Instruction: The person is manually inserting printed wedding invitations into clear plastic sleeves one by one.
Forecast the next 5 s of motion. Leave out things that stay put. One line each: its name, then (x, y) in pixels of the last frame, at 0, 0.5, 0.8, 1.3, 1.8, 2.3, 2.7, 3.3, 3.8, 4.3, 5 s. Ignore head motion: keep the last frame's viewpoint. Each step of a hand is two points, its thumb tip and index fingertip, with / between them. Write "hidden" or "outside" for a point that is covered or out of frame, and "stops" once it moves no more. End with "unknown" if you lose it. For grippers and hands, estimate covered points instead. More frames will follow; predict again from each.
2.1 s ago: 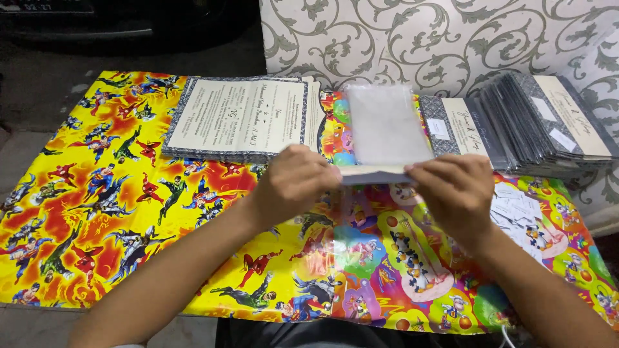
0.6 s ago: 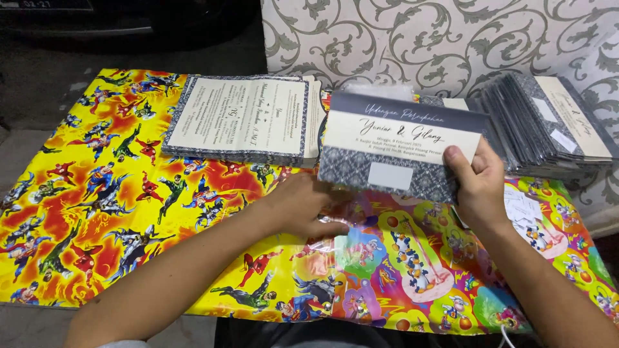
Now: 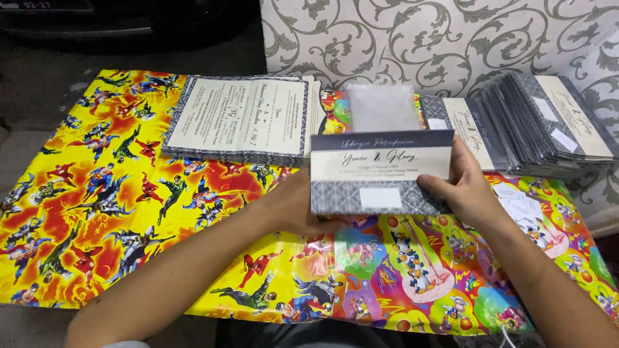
folded navy and cream wedding invitation: (382, 173) (390, 167) (382, 172) (386, 192) (409, 157) (408, 206) (416, 205) (418, 206) (419, 207) (426, 194) (420, 177)
left hand: (354, 229)/(355, 185) (327, 191)/(333, 137) (329, 158)/(317, 124) (342, 166)/(337, 163) (336, 218)/(343, 214) (326, 220)/(329, 209) (328, 221)/(337, 205) (324, 220)/(328, 211) (322, 219)/(324, 216) (334, 221)/(335, 214) (338, 225)/(321, 210)
right hand: (416, 180)/(428, 139) (427, 167)/(451, 114) (427, 170)/(442, 132) (426, 164)/(426, 161) (463, 145)/(462, 148) (432, 168)/(431, 176) (433, 173)/(433, 181) (432, 175)/(432, 181) (430, 177)/(428, 182) (451, 158)/(452, 167) (460, 152)/(461, 155)

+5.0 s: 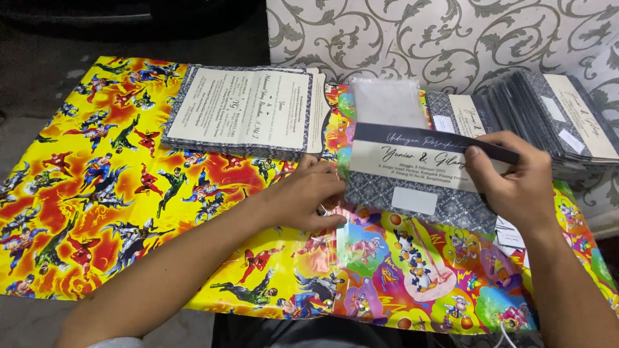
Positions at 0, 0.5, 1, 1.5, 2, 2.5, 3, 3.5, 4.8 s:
folded navy and cream wedding invitation: (427, 175) (420, 185) (410, 196) (410, 198) (405, 195) (408, 198) stops
left hand: (343, 221)/(326, 206) (343, 231)/(323, 212) (328, 216)/(320, 208) (333, 213)/(328, 199) (334, 212)/(333, 190) (336, 215)/(333, 170) (335, 217)/(335, 174) (335, 218)/(336, 172) (338, 179)/(338, 162)
right hand: (470, 151)/(471, 154) (458, 157)/(458, 160) (444, 164)/(445, 165) (441, 164)/(443, 170) (431, 166)/(433, 172) (432, 165)/(436, 176) (428, 166)/(432, 176) (429, 168)/(430, 177) (436, 164)/(439, 170)

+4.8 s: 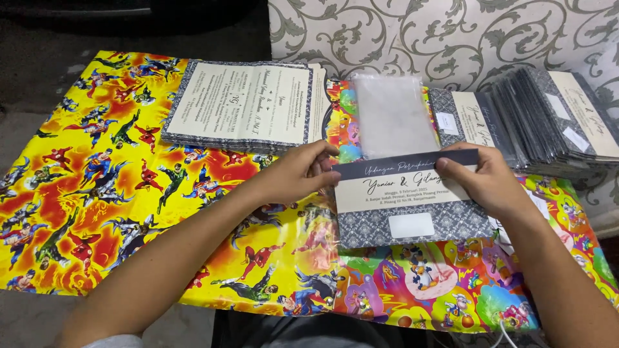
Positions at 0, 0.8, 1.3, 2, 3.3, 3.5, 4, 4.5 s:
folded navy and cream wedding invitation: (411, 198) (409, 205) (402, 208) (400, 192) (443, 137) (443, 135) (443, 130) (424, 147)
left hand: (339, 176)/(339, 158) (327, 167)/(336, 154) (336, 178)/(341, 156) (353, 188)/(345, 139) (327, 187)/(328, 182) (331, 222)/(332, 200) (330, 223)/(327, 198) (330, 219)/(321, 203)
right hand: (438, 162)/(441, 168) (438, 165)/(435, 170) (430, 167)/(428, 173) (436, 159)/(436, 160) (502, 126)/(503, 131) (502, 127)/(503, 132) (508, 125)/(510, 123) (480, 138)/(476, 128)

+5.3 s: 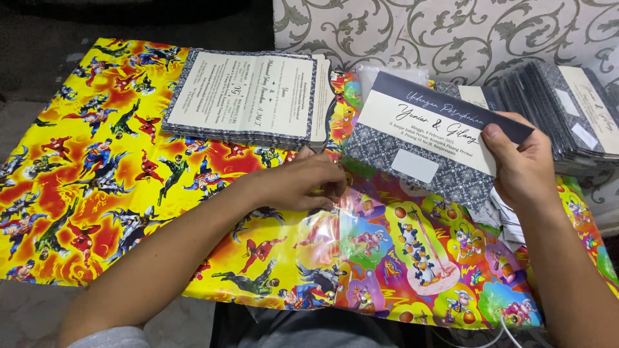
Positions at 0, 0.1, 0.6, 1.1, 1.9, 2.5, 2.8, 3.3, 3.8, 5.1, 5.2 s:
folded navy and cream wedding invitation: (433, 138) (433, 139) (432, 167) (432, 162) (428, 165) (416, 189) (412, 195) (400, 203) (407, 201) (420, 192) (420, 192)
clear plastic sleeve: (282, 211) (282, 211) (282, 210) (282, 210) (282, 209) (282, 210) (281, 210) (279, 212) (277, 217) (275, 228) (275, 228)
left hand: (334, 208)/(334, 197) (334, 209)/(333, 197) (331, 205)/(322, 199) (332, 208)/(334, 197) (335, 208)/(333, 202) (338, 208)/(333, 198) (337, 208)/(330, 189) (334, 220)/(333, 193) (332, 204)/(332, 172) (336, 174)/(337, 166) (336, 174)/(338, 165)
right hand: (490, 128)/(487, 119) (490, 128)/(486, 119) (474, 138)/(471, 136) (483, 139)/(479, 131) (482, 141)/(479, 134) (449, 156)/(444, 154) (440, 161)/(438, 165) (428, 166)/(424, 172) (438, 164)/(432, 164) (460, 158)/(453, 151) (461, 158)/(453, 152)

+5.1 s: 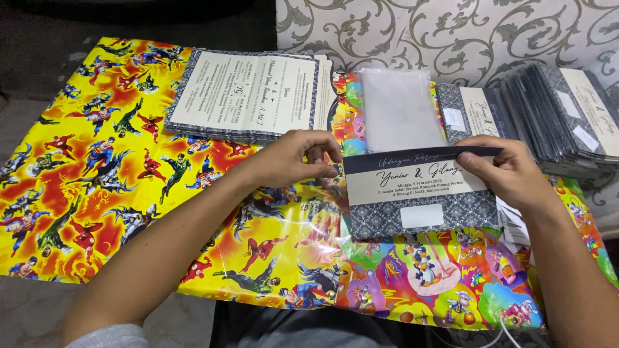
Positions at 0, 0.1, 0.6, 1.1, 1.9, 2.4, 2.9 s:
folded navy and cream wedding invitation: (422, 192) (422, 193) (422, 194) (420, 198) (413, 202) (392, 208) (403, 186)
clear plastic sleeve: (277, 226) (277, 226) (277, 227) (278, 229) (278, 230) (273, 227) (280, 196)
left hand: (338, 173)/(340, 166) (338, 174)/(341, 165) (337, 178)/(344, 161) (339, 172)/(348, 164) (338, 180)/(353, 167) (345, 186)/(358, 165) (353, 202)/(355, 128)
right hand: (462, 159)/(455, 152) (462, 158)/(455, 153) (462, 160)/(454, 153) (461, 164)/(454, 158) (448, 164)/(440, 160) (427, 172)/(419, 169) (450, 156)/(445, 152)

